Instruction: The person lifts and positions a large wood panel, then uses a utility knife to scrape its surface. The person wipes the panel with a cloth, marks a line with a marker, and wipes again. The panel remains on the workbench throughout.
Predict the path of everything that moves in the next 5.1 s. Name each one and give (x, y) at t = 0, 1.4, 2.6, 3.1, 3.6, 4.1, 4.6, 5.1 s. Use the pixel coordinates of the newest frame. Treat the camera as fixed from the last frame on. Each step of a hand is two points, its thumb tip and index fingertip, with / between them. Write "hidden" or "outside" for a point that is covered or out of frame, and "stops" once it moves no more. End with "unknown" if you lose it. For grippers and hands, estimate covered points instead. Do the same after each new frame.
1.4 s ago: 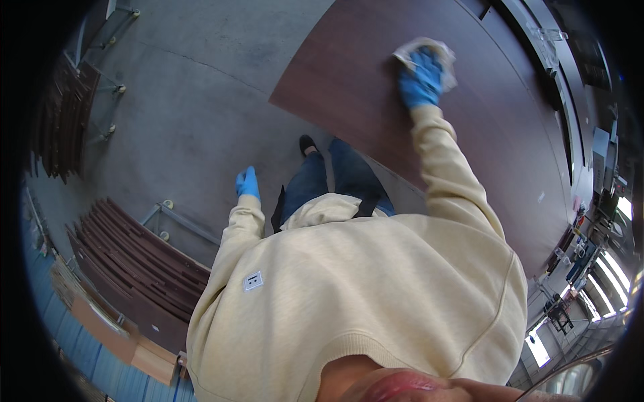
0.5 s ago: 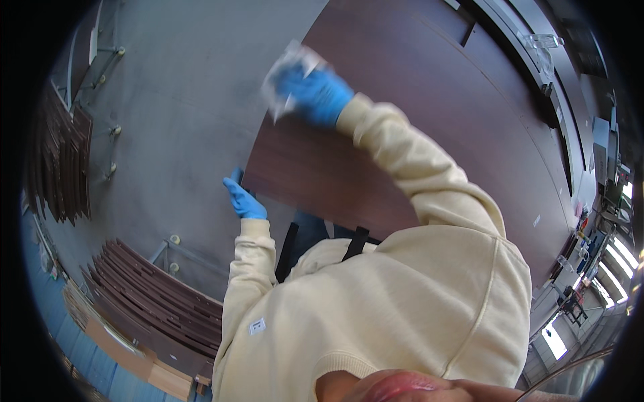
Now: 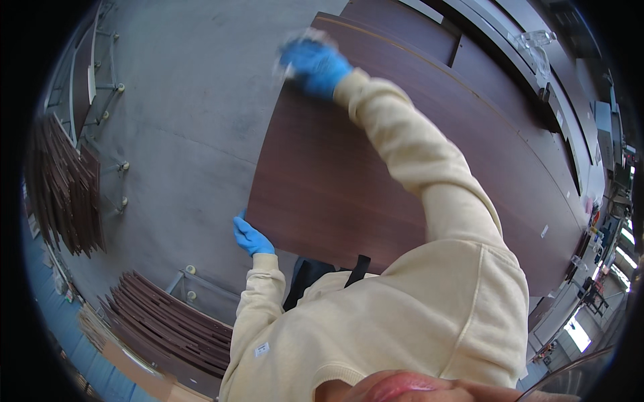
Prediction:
large white wiping cloth: (302, 52) (208, 157) (239, 173) (505, 260) (216, 246) (324, 156) (426, 258) (457, 283)
left hand: (235, 218)/(244, 209) (234, 211)/(235, 210) (209, 198)/(231, 198) (189, 197)/(202, 205) (172, 163)/(195, 160) (181, 176)/(200, 177) (199, 170)/(217, 172) (204, 163)/(221, 165)
right hand: (294, 69)/(289, 64) (200, 128)/(203, 127) (258, 164)/(253, 156) (497, 231)/(495, 231) (220, 223)/(218, 212) (305, 184)/(307, 172) (405, 268)/(414, 263) (456, 262)/(461, 261)

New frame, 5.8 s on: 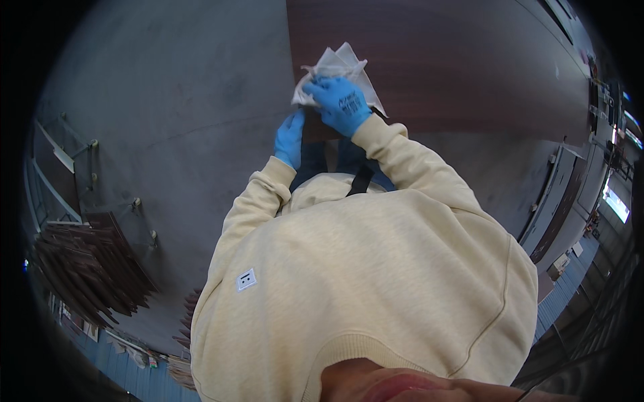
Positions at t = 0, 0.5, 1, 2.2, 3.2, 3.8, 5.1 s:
large white wiping cloth: (338, 76) (345, 57) (338, 84) (342, 91) (337, 98) (324, 97) (225, 112)
left hand: (299, 113)/(305, 110) (293, 111)/(301, 107) (304, 113)/(307, 111) (306, 111)/(308, 108) (284, 106)/(306, 110) (270, 107)/(309, 105) (221, 106)/(225, 87)
right hand: (319, 98)/(310, 87) (342, 52)/(344, 46) (315, 93)/(317, 90) (321, 100)/(323, 98) (321, 111)/(318, 106) (310, 116)/(307, 108) (221, 96)/(222, 95)

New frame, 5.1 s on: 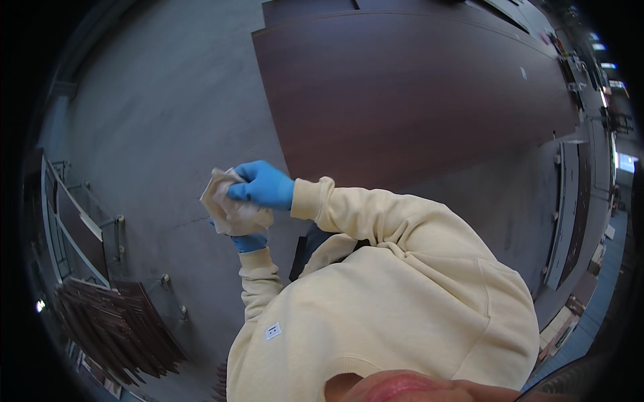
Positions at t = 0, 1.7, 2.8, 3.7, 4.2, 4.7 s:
large white wiping cloth: (233, 204) (264, 139) outside (339, 20) (297, 178) (488, 221)
left hand: (230, 198)/(231, 182) (246, 147)/(257, 149) (236, 165)/(243, 156) (202, 225)/(204, 214) (213, 215)/(217, 201) (275, 177)/(279, 163)
right hand: (227, 193)/(228, 191) (258, 43)/(265, 44) (388, 11)/(393, 6) (352, 1)/outside (312, 192)/(307, 189) (493, 207)/(491, 209)

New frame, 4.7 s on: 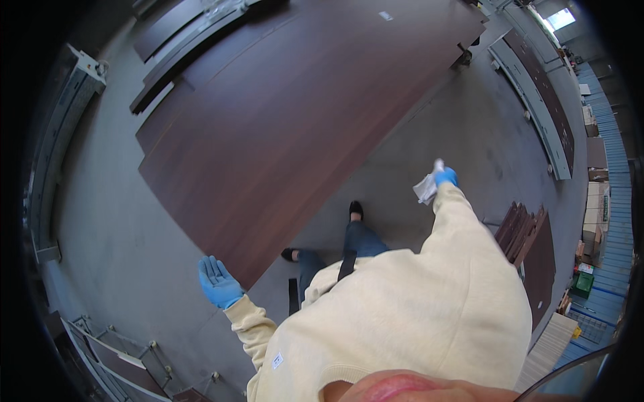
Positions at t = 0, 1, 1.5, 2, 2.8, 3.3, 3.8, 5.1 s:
large white wiping cloth: (430, 184) (408, 53) (448, 33) (452, 35) (460, 10) stops
left hand: (196, 276)/(197, 262) (361, 65)/(360, 62) (418, 44)/(415, 44) (423, 25)/(419, 23) (427, 66)/(422, 73) (404, 111)/(397, 118) (387, 117)/(378, 122) (378, 161)/(366, 169)
right hand: (427, 167)/(429, 169) (410, 65)/(406, 61) (447, 45)/(445, 41) (449, 42)/(448, 38) (452, 11)/(452, 5) (415, 7)/outside (396, 8)/(390, 2) (357, 6)/outside

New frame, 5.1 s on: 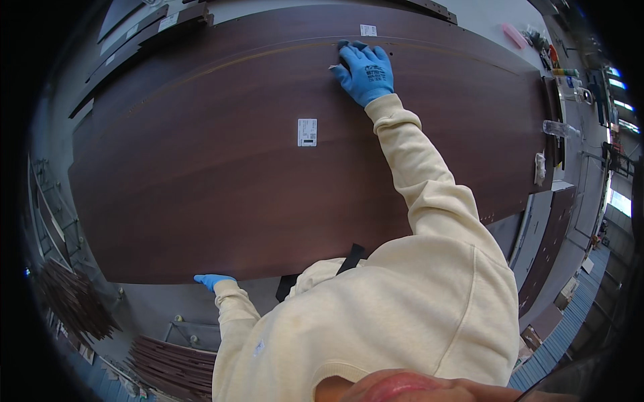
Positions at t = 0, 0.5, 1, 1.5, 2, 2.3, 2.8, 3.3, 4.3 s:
small crumpled white rag: hidden hidden hidden hidden (563, 122) (563, 122) (563, 122) (560, 119) (568, 191)
black marker: hidden hidden hidden hidden (564, 119) (564, 119) (564, 119) (563, 115) (568, 186)
left hand: (222, 266)/(212, 262) (218, 271)/(208, 271) (270, 184)/(264, 156) (473, 141)/(473, 143) (531, 157)/(528, 153) (523, 136)/(521, 120) (518, 139)/(523, 122) (519, 139)/(525, 123) (552, 185)/(546, 161)
right hand: (333, 67)/(345, 48) (333, 56)/(353, 35) (397, 47)/(398, 33) (528, 102)/(504, 80) (570, 166)/(571, 163) (578, 160)/(577, 157) (559, 119)/(561, 118) (555, 113)/(554, 114) (543, 185)/(545, 171)

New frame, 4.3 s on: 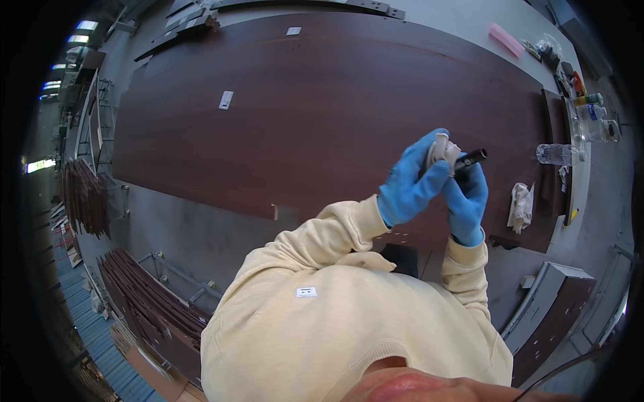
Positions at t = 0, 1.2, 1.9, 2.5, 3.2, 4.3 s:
small crumpled white rag: (443, 154) (228, 130) (236, 53) (231, 57) stops
black marker: (467, 161) (228, 136) (245, 57) (244, 32) (246, 42) (247, 42)
left hand: (443, 166)/(443, 133) (216, 115)/(236, 114) (222, 50)/(235, 47) stops
right hand: (446, 178)/(449, 154) (211, 130)/(221, 120) (238, 55)/(242, 51) (266, 32)/(271, 31) (259, 45)/(264, 43) (261, 45)/(266, 43)

